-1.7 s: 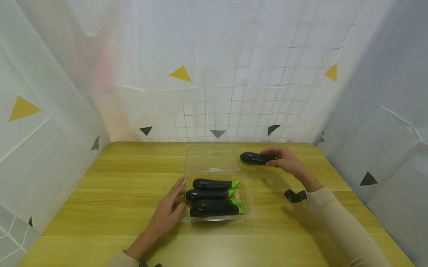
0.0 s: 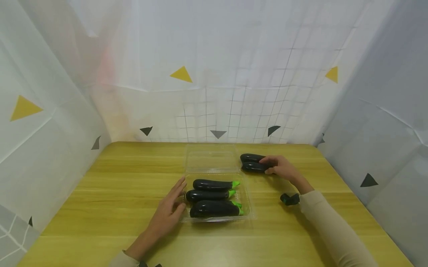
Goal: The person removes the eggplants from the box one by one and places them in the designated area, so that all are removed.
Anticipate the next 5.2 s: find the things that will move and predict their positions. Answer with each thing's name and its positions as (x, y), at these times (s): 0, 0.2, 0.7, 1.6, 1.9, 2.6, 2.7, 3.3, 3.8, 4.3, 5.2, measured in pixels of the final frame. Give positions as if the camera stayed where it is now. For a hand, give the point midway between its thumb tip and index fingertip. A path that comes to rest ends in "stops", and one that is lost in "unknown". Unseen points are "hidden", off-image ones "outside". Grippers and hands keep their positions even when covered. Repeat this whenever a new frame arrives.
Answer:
right hand: (267, 167) (268, 167) (268, 167) (263, 160) (259, 160) (246, 168) (245, 169) (238, 178) (234, 187) (228, 195) (225, 206)

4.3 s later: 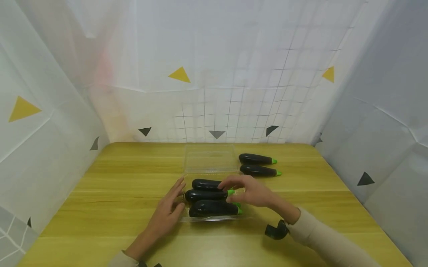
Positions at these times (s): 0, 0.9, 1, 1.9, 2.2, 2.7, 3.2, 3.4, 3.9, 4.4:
dark purple eggplant: (215, 206) (215, 206) (215, 206) (214, 200) (213, 196) (216, 193) (221, 187) (224, 185) (228, 180) (233, 177)
right hand: (227, 194) (223, 205) (223, 205) (224, 199) (225, 195) (227, 191) (232, 186) (234, 184) (239, 181) (244, 177)

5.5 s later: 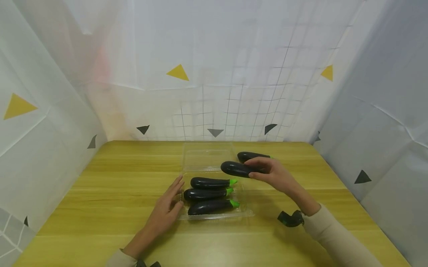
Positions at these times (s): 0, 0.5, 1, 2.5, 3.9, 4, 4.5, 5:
dark purple eggplant: (241, 170) (245, 168) (250, 168) (257, 171) (258, 178) (258, 178) stops
right hand: (252, 171) (256, 169) (260, 168) (265, 172) (266, 177) (266, 177) (266, 174) (257, 171)

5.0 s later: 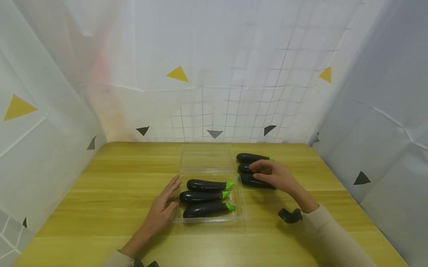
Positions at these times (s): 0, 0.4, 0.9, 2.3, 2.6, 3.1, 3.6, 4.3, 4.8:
right hand: (256, 172) (245, 168) (233, 166) (213, 182) (211, 188) (211, 187) (211, 184) (214, 180) (222, 177)

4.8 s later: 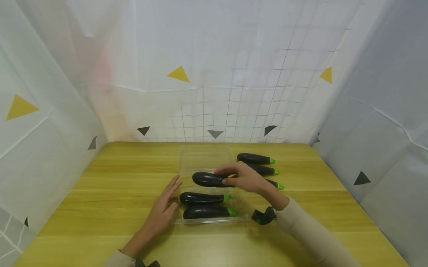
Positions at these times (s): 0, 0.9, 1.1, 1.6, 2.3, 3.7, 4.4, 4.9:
dark purple eggplant: (213, 180) (228, 175) (232, 174) (241, 175) (255, 175) (260, 186) stops
right hand: (223, 177) (239, 172) (242, 172) (252, 173) (265, 175) (271, 187) stops

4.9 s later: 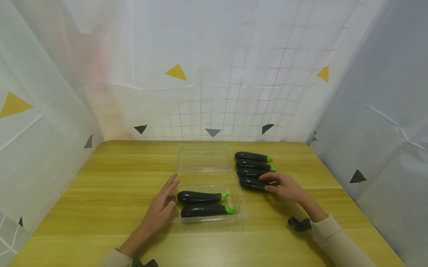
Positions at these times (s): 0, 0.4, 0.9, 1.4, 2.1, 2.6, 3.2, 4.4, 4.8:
right hand: (266, 184) (267, 178) (254, 172) (236, 173) (218, 178) (209, 186) (205, 190) (205, 195) (205, 190)

